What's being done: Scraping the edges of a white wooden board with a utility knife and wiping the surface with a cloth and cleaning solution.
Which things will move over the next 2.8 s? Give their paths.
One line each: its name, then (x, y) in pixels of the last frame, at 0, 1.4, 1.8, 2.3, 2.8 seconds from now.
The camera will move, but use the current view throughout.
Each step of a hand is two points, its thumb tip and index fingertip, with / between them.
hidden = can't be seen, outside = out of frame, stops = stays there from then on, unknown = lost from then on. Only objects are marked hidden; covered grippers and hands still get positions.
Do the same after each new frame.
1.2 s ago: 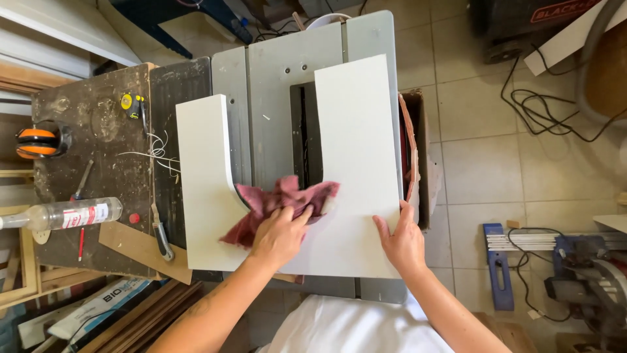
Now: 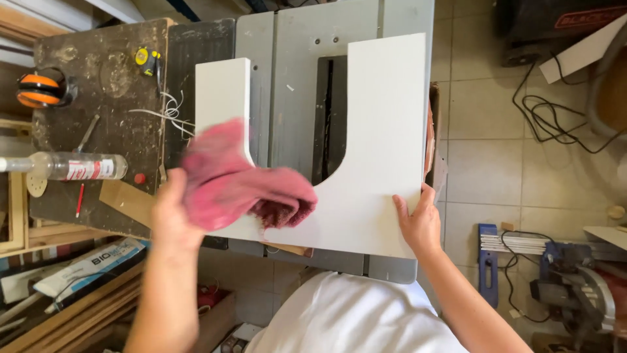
dark pink cloth: (238, 184) (304, 193) (294, 212) (223, 217) (236, 212)
left hand: (188, 156)/(208, 148) (373, 207)/(353, 171) (365, 217)/(345, 183) (269, 206)/(251, 185) (284, 216)/(271, 192)

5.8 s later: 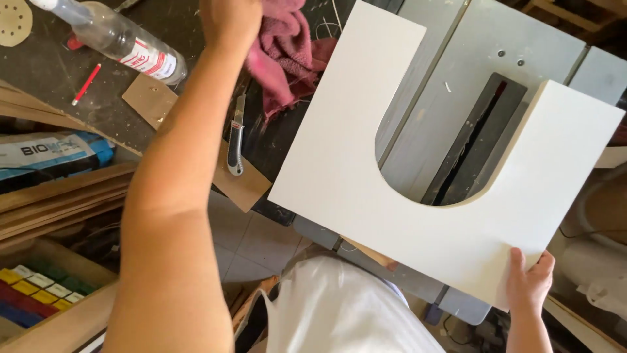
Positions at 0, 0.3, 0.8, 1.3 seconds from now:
right hand: (514, 246)/(532, 255) (517, 250)/(538, 253) (508, 267)/(523, 270) (488, 284)/(517, 282)

